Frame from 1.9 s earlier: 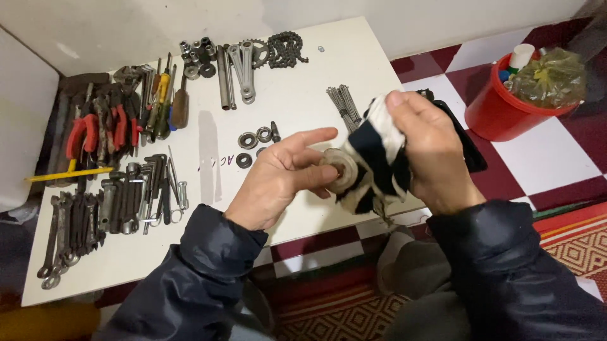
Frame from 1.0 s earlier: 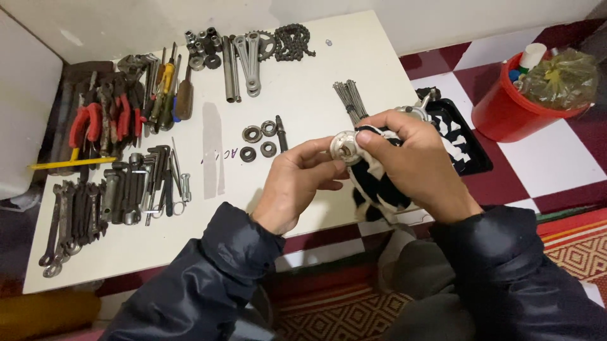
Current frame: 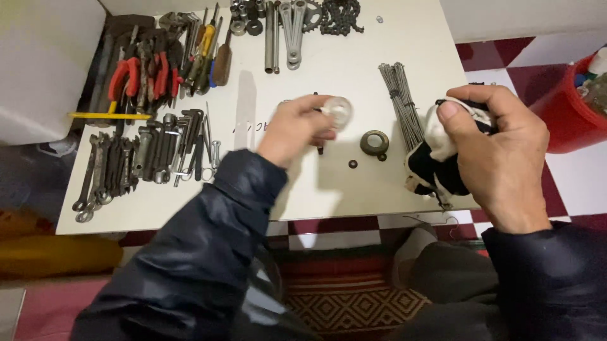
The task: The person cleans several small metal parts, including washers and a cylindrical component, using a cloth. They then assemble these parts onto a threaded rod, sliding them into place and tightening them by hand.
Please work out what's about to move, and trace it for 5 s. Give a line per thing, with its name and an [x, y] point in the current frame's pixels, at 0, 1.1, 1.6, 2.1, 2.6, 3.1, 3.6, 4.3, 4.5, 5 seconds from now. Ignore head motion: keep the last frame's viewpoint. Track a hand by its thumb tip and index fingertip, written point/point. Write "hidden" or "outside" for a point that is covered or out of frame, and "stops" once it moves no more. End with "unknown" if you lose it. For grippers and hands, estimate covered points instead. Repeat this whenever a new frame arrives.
black and white cloth: [444, 152] [484, 146] [514, 140] [526, 132] [405, 157] [405, 156] [399, 132] [400, 139] [423, 129] [396, 137]
large dark metal ring cup: [375, 143] [375, 143] [380, 142] [387, 118] [401, 113] [384, 117] [376, 115] [380, 116] [389, 111] [375, 128]
left hand: [336, 119]/[338, 102] [332, 115]/[327, 113] [374, 163]/[370, 140] [387, 139]/[381, 105] [384, 143]/[399, 88] [379, 134]/[388, 119] [382, 133]/[381, 114] [383, 135]/[385, 111] [388, 127]/[393, 98] [385, 137]/[395, 117]
right hand: [449, 107]/[451, 96] [495, 104]/[497, 93] [566, 82]/[562, 84] [606, 82]/[606, 79] [409, 103]/[413, 95] [407, 105]/[407, 94] [392, 104]/[398, 95] [389, 105]/[392, 99] [437, 86]/[435, 79] [392, 106]/[393, 103]

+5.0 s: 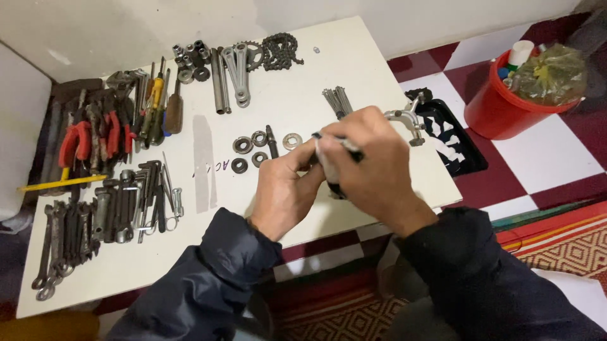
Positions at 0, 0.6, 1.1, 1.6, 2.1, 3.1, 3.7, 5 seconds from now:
black and white cloth: [334, 163] [352, 181] [351, 180] [355, 177] [345, 191] [342, 169] [347, 195] [344, 190]
large dark metal ring cup: [311, 159] [341, 149] [343, 155] [341, 157] [335, 157] [321, 157] [333, 156] [317, 159]
left hand: [328, 163]/[332, 144] [338, 162]/[337, 134] [333, 169]/[337, 161] [335, 169]/[337, 153] [325, 171]/[332, 163] [324, 168]/[331, 156] [335, 170]/[337, 148] [335, 170]/[336, 145]
right hand: [323, 136]/[325, 133] [348, 133]/[343, 127] [340, 132]/[337, 129] [333, 144]/[332, 127] [334, 138]/[330, 136] [325, 147]/[318, 135] [344, 129]/[333, 127] [343, 129]/[334, 148]

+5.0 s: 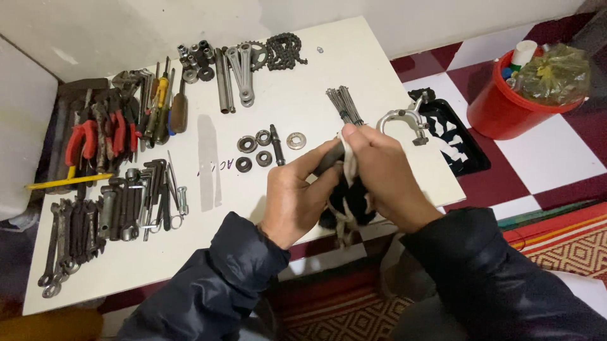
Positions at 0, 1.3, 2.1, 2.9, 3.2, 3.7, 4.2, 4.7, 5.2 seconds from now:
black and white cloth: [348, 189] [349, 181] [358, 158] [347, 173] [336, 173] [348, 164] [350, 173] [347, 170] [333, 183]
large dark metal ring cup: [330, 156] [313, 150] [313, 152] [319, 139] [316, 135] [323, 142] [321, 150] [315, 146] [312, 143]
left hand: [340, 169]/[341, 145] [319, 149]/[327, 143] [307, 133]/[320, 147] [309, 134]/[325, 145] [307, 138]/[316, 138] [323, 143]/[327, 136] [321, 150]/[322, 136] [302, 128]/[321, 136] [297, 130]/[315, 135]
right hand: [347, 130]/[338, 148] [358, 123]/[361, 135] [382, 103]/[377, 100] [337, 135]/[341, 124] [321, 151]/[325, 138] [363, 108]/[362, 102] [338, 146]/[338, 126] [335, 142]/[352, 126] [322, 154]/[323, 132]

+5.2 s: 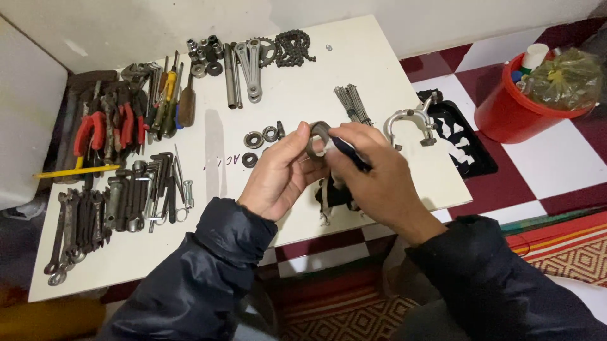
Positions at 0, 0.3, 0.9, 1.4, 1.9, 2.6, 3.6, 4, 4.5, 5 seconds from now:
black and white cloth: [340, 180] [356, 159] [359, 193] [352, 167] [351, 180] [356, 174] [359, 198] [381, 163] [402, 159] [366, 191]
large dark metal ring cup: [319, 140] [316, 141] [330, 141] [317, 151] [331, 165] [332, 157] [270, 185] [271, 187] [265, 192] [265, 192]
left hand: [304, 127]/[322, 132] [299, 120]/[315, 135] [340, 164]/[331, 120] [311, 121]/[328, 143] [334, 144]/[338, 139] [329, 131]/[345, 150] [280, 202]/[269, 174] [280, 206]/[267, 177] [322, 187]/[311, 183] [322, 187]/[320, 182]
right hand: [329, 151]/[331, 129] [355, 143]/[368, 113] [348, 167]/[340, 140] [349, 151]/[352, 122] [342, 158]/[331, 143] [342, 156]/[337, 140] [356, 200]/[349, 179] [394, 160]/[376, 142] [419, 151]/[400, 117] [379, 185]/[356, 164]

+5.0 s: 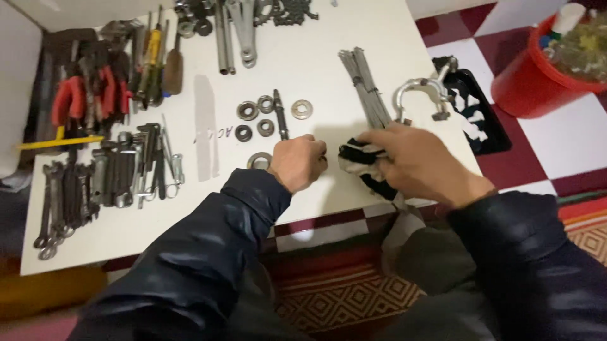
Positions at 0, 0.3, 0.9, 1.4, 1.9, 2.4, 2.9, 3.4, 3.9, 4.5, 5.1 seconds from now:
black and white cloth: [370, 169] [353, 176] [350, 180] [362, 181] stops
small dark bearing cone: [244, 133] [244, 133] [244, 133] [244, 132] [243, 132] [232, 128] [224, 125] [241, 123] [264, 135] [277, 135] [291, 139]
small steel bearing cone: [266, 127] [266, 127] [266, 127] [266, 127] [266, 127] [266, 127] [261, 121] [251, 120] [274, 130] [287, 129] [301, 134]
left hand: [323, 161]/[320, 156] [287, 109]/[277, 100] [235, 144]/[228, 136] [243, 139]/[239, 121] [247, 142]/[240, 124] [237, 141]/[231, 119] [229, 139]/[226, 115] [249, 140]/[239, 104] [271, 152]/[265, 126] [287, 152]/[284, 121] [294, 157]/[287, 119]
right hand: [385, 161]/[360, 138] [355, 182]/[338, 155] [334, 183]/[335, 142] [310, 144]/[314, 129] [280, 133]/[286, 122] [268, 134]/[277, 120] [258, 126]/[268, 114] [258, 136]/[252, 106] [283, 147]/[277, 119] [290, 144]/[287, 122] [300, 150]/[298, 128]

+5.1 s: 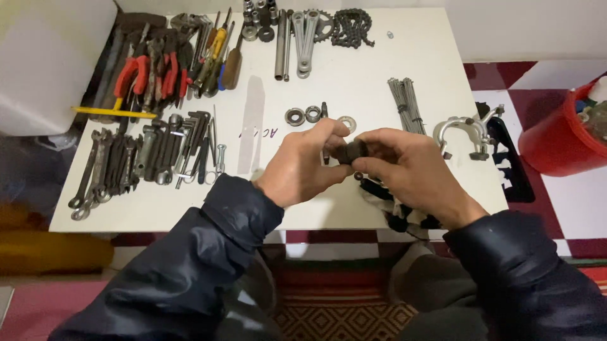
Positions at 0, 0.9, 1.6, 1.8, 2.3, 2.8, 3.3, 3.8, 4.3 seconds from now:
small dark bearing cone: [345, 152] [382, 137] [403, 137] [404, 135] [428, 115] [396, 135] [378, 149] [381, 140] [346, 146]
small steel bearing cone: [358, 150] [394, 134] [414, 133] [415, 132] [439, 114] [407, 128] [387, 143] [389, 130] [352, 136]
dark threaded axle rod: [325, 128] [325, 128] [325, 128] [339, 133] [401, 143] [373, 170] [366, 181] [371, 173] [345, 175]
left hand: [343, 170]/[344, 134] [375, 152]/[346, 113] [328, 142]/[316, 146] [328, 144]/[322, 150] [335, 160]/[341, 159] [329, 175]/[335, 174] [349, 179]/[354, 175] [355, 175]/[365, 168] [346, 168]/[347, 162]
right hand: [353, 164]/[355, 143] [397, 124]/[386, 134] [418, 121]/[413, 128] [420, 120]/[416, 127] [450, 101]/[424, 119] [416, 124]/[403, 117] [387, 142]/[381, 136] [399, 129]/[384, 135] [353, 140]/[360, 135]

